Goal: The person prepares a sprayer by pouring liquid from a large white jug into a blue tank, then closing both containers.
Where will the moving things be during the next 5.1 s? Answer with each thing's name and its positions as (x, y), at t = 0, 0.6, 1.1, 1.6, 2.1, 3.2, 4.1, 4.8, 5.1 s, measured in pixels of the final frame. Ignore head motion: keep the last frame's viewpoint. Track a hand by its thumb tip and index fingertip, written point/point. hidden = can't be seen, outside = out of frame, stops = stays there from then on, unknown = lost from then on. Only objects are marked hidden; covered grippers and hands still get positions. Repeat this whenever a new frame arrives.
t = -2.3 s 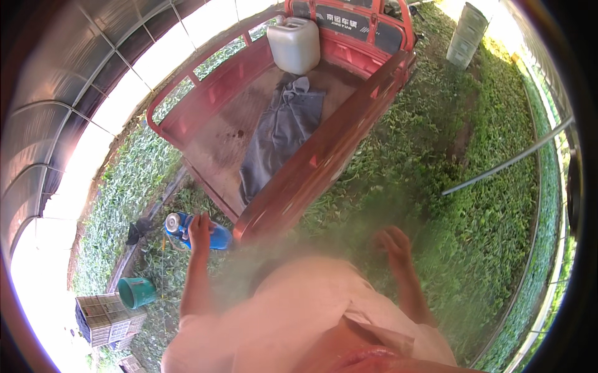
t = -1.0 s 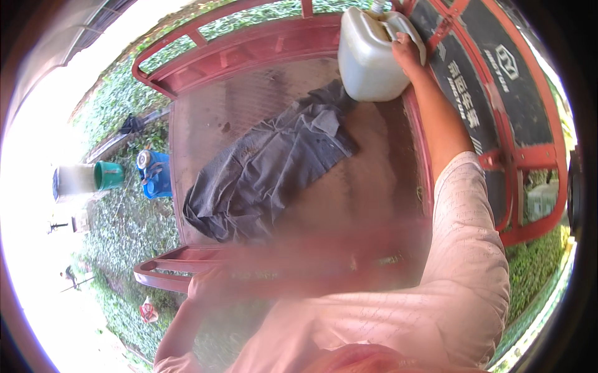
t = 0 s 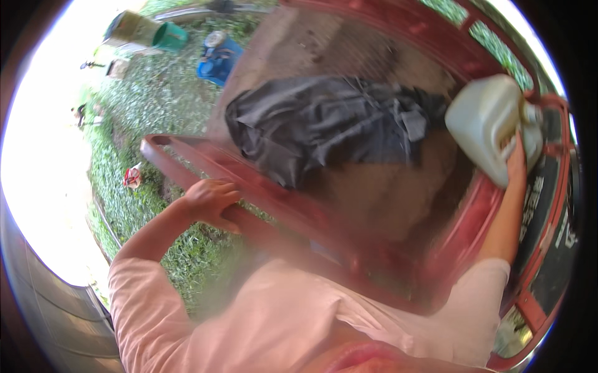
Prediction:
large white plastic jug: (491, 126) (448, 180) (392, 209) (401, 204) (332, 209) (294, 184) (364, 218) (347, 215) (341, 212)
dark grey cloth: (322, 123) (322, 123) (322, 123) (322, 123) (322, 123) (388, 70) (416, 86) stops
small plastic bottle stopper: (533, 114) (503, 180) (488, 176) (475, 173) (461, 175) (471, 186) (475, 187) hidden hidden
left hand: (236, 230)/(234, 200) (244, 227)/(240, 202) (236, 227)/(234, 198) (240, 228)/(240, 203) (181, 157)/(183, 151) (183, 150)/(179, 147) (188, 148)/(187, 148) (190, 140)/(191, 142) (190, 137)/(192, 139)
right hand: (518, 131)/(512, 131) (483, 184)/(464, 195) (442, 197)/(429, 212) (451, 195)/(440, 204) (388, 180)/(401, 163) (463, 44)/(467, 48) (455, 199)/(461, 200) (448, 181)/(444, 186) (438, 170)/(435, 177)

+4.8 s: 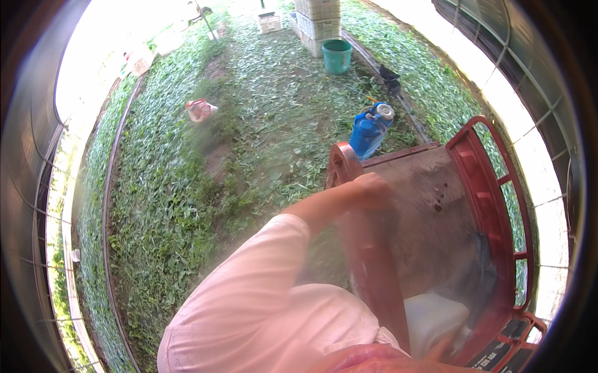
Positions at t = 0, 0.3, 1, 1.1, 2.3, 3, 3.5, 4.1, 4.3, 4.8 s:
large white plastic jug: (434, 322) (434, 319) (434, 318) (435, 318) (430, 304) (432, 245) (413, 204) (407, 202) (398, 194) (375, 177)
small plastic bottle stopper: hidden hidden hidden hidden (466, 327) (445, 246) (407, 185) (399, 179) (398, 182) (410, 190)
left hand: (392, 204)/(382, 200) (392, 201)/(384, 199) (394, 203)/(385, 202) (394, 203)/(384, 202) (395, 208)/(385, 209) (393, 204)/(381, 203) (393, 203)/(383, 203) (391, 205)/(381, 205) (391, 211)/(384, 207) (224, 154)/(220, 161)
right hand: (456, 330)/(449, 332) (456, 322)/(449, 325) (457, 312)/(450, 315) (457, 312)/(450, 315) (449, 334)/(440, 337) (434, 277)/(429, 283) (410, 218)/(412, 227) (409, 206)/(411, 214) (412, 208)/(415, 216) (416, 218)/(422, 223)

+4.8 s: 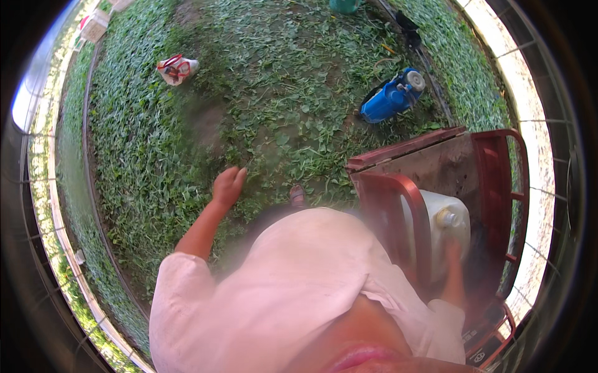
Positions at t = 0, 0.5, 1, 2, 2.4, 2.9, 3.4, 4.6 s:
large white plastic jug: (437, 233) (432, 231) (427, 232) (418, 237) (415, 241) (414, 243) (427, 221) (411, 247)
blue sprayer tank: (391, 97) (391, 97) (391, 97) (384, 94) (364, 96) stops
round white sprayer lid: (416, 81) (416, 81) (416, 81) (411, 78) (390, 84) (401, 81) stops
left hand: (243, 172)/(238, 178) (251, 165)/(242, 170) (355, 99)/(345, 97) (395, 89)/(394, 80) (371, 94)/(370, 85) (385, 91)/(399, 81) (385, 91)/(396, 81) (391, 94)/(400, 84)
right hand: (447, 235)/(449, 236) (443, 238)/(445, 239) (452, 247)/(445, 251) (455, 263)/(452, 272) (445, 263)/(449, 274) (452, 270)/(451, 278) (465, 242)/(467, 251) (443, 268)/(449, 275)

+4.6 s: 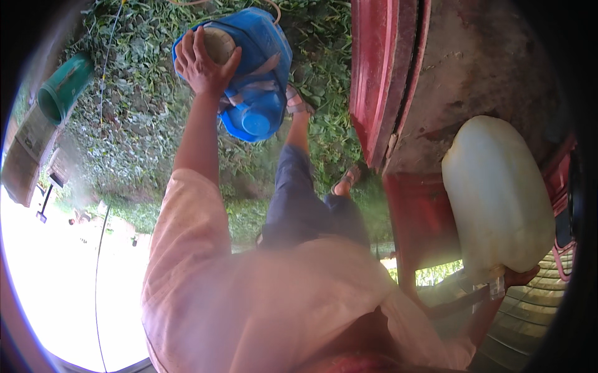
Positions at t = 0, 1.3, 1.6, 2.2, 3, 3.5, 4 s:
round white sprayer lid: (212, 48) (203, 50) (200, 57) (203, 59) stops
left hand: (239, 49)/(204, 28) (229, 37)/(186, 37) (224, 38)/(176, 48) (229, 52)/(185, 38) (223, 57)/(188, 39) (224, 68)/(197, 32) (211, 55)/(176, 39)
right hand: (524, 250)/(530, 259) (529, 249)/(536, 255) (534, 252)/(541, 247) stops

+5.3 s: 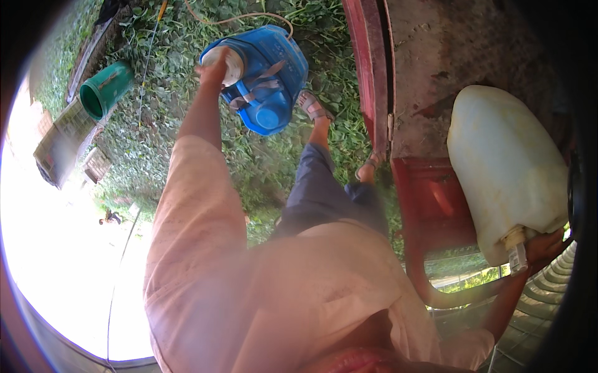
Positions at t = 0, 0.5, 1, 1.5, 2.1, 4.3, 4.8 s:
large white plastic jug: (505, 170) (510, 174) (526, 184) (521, 178) (518, 183) (527, 199) (518, 187)
round white sprayer lid: (223, 65) (402, 10) outside stops
small plastic bottle stopper: (518, 258) (518, 258) (524, 269) (528, 278) (490, 28) (479, 39) (479, 39)
left hand: (227, 52)/(201, 67) (427, 21)/outside (504, 277)/(531, 270) (514, 290)/(531, 277) (493, 45)/(480, 7) (537, 227)/(539, 210) (521, 198)/(524, 189)
right hand: (560, 228)/(566, 222) (553, 222)/(557, 218) (558, 218)/(557, 212) (556, 217)/(559, 212) (560, 220)/(561, 213) (564, 206)/(550, 182) (558, 217)/(537, 198)

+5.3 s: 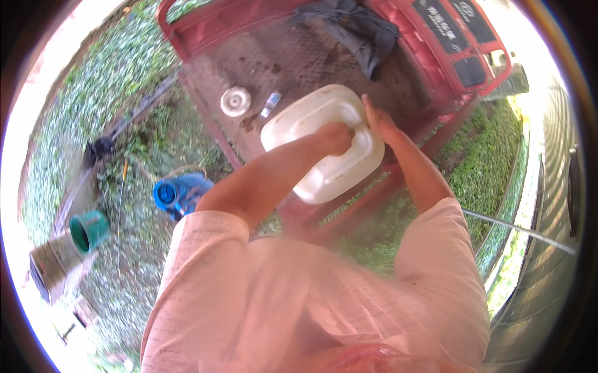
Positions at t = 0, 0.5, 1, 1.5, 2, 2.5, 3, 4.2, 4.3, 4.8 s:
large white plastic jug: (322, 143) (299, 150) (287, 154) (296, 154) (282, 160) (257, 171) (233, 185) (209, 201) (212, 199) (215, 197)
blue sprayer tank: (182, 195) (182, 195) (182, 195) (186, 207) (188, 215) (193, 232) (203, 227) (190, 238) stops
left hand: (344, 140)/(345, 140) (320, 148)/(324, 150) (301, 157)/(299, 146) (186, 208)/(178, 213) (188, 211)/(191, 216) (200, 231)/(199, 238) (210, 226)/(206, 233) (195, 236)/(193, 239) stops
right hand: (364, 98)/(365, 113) (343, 101)/(340, 119) (340, 128)/(346, 115) (326, 150)/(334, 133) (307, 160)/(309, 146) (264, 176)/(268, 166) (233, 193)/(237, 182) (205, 211)/(206, 203) stops

